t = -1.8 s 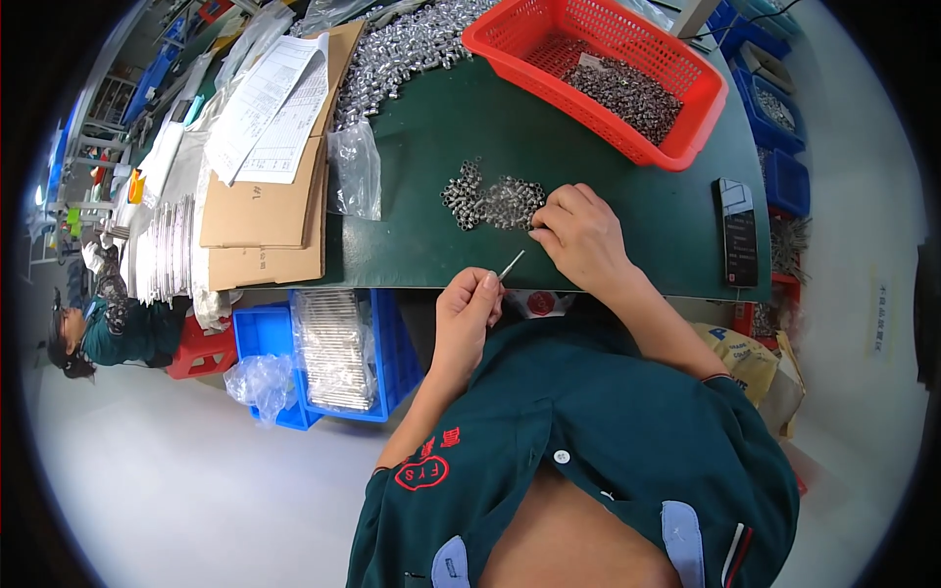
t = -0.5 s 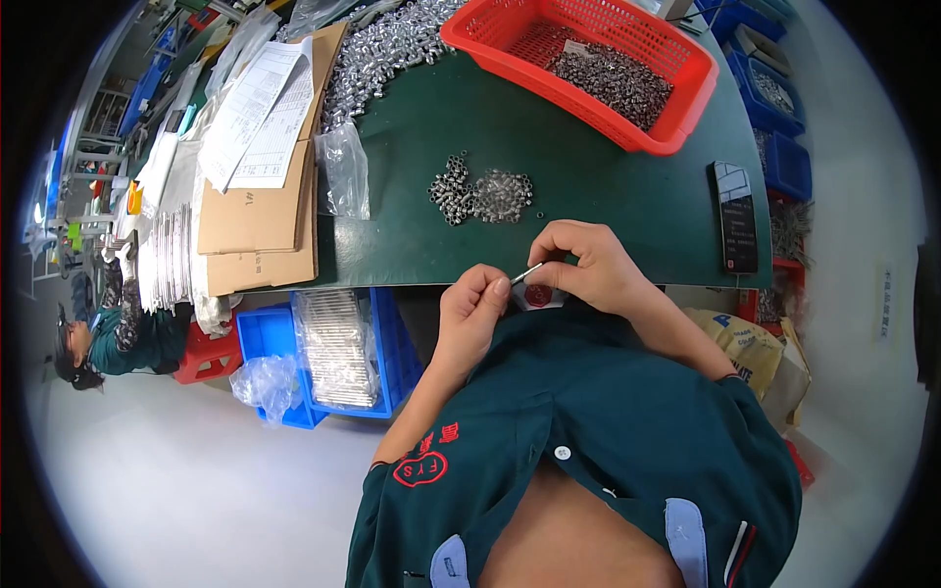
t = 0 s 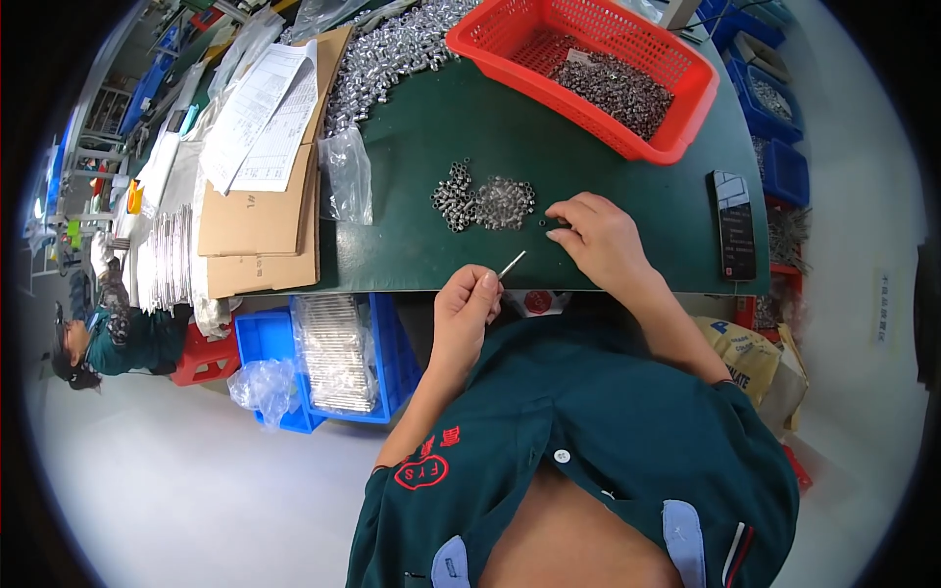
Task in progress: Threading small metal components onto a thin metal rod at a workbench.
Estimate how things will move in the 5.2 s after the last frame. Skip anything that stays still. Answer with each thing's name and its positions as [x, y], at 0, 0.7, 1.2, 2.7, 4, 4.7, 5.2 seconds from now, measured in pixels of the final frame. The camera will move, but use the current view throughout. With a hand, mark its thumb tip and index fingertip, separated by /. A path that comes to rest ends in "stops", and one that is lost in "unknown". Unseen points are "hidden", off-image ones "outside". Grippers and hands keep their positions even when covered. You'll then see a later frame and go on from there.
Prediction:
thin metal rod: [510, 265] [513, 270] [498, 263] [518, 284] hidden [509, 267] [515, 278]
right hand: [559, 231]/[559, 215] [532, 260]/[525, 251] [543, 247]/[536, 230] [544, 277]/[542, 265] [545, 219]/[547, 208] [533, 254]/[531, 247] [539, 266]/[536, 256]

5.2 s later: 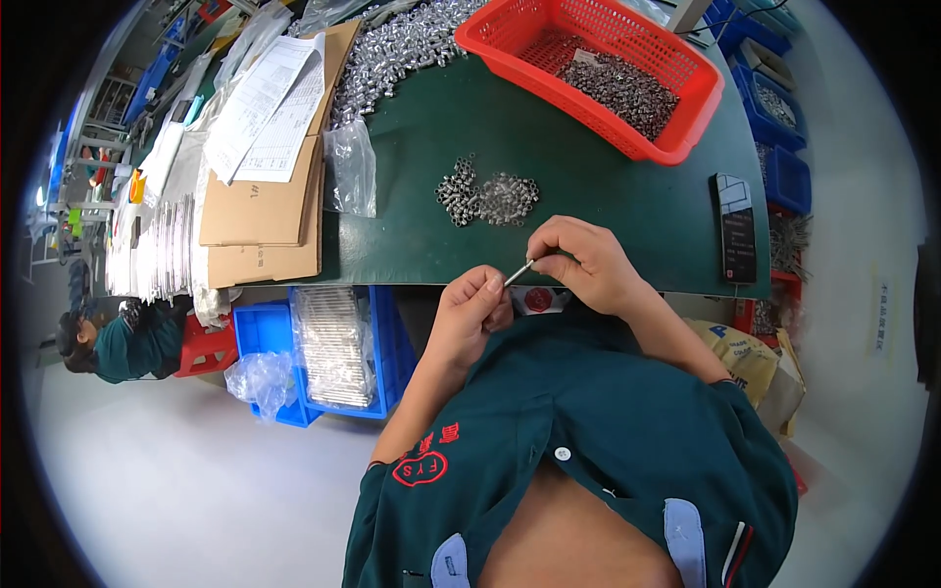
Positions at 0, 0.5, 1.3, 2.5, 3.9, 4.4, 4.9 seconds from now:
thin metal rod: [518, 273] [527, 236] [589, 65] [481, 252] [510, 257] [523, 270] [534, 283]
left hand: [495, 274]/[498, 294] [510, 245]/[507, 253] [575, 58]/[560, 79] [465, 267]/[474, 277] [491, 270]/[497, 279] [504, 277]/[505, 285] [516, 290]/[516, 303]
right hand: [541, 263]/[538, 252] [546, 229]/[546, 218] [630, 76]/[627, 60] [532, 220]/[525, 211] [558, 235]/[558, 223] [549, 265]/[547, 253] [558, 280]/[560, 268]

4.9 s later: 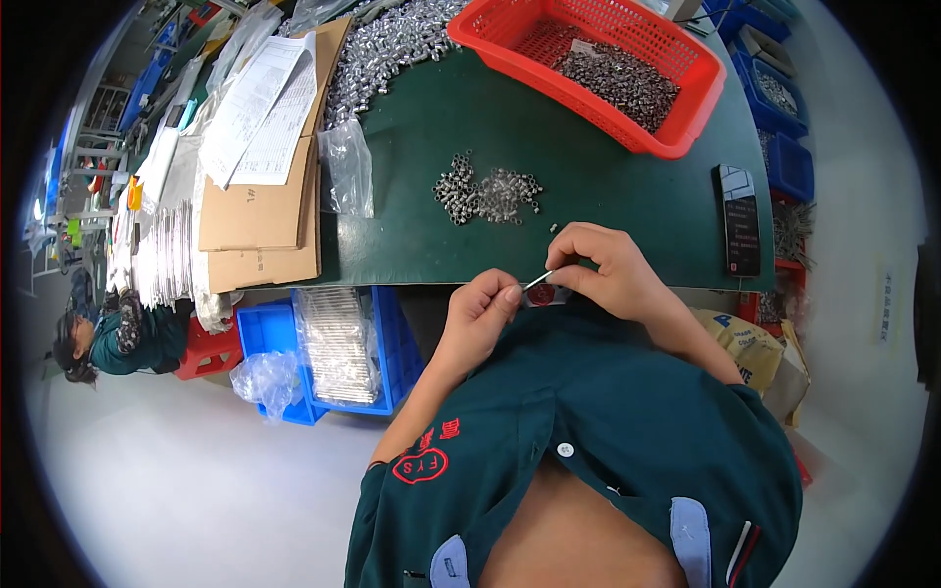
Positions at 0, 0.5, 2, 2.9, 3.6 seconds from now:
thin metal rod: [535, 281] [542, 281] [534, 275] [516, 256] [534, 265]
small metal component: [553, 228] [553, 228] [553, 228] [549, 229] [552, 255]
left hand: [517, 288]/[517, 300] [522, 292]/[522, 299] [512, 276]/[517, 294] [494, 265]/[502, 279] [516, 272]/[511, 281]
right hand: [558, 278]/[560, 266] [564, 282]/[563, 272] [544, 281]/[536, 268] [560, 232]/[558, 223] [564, 259]/[558, 249]

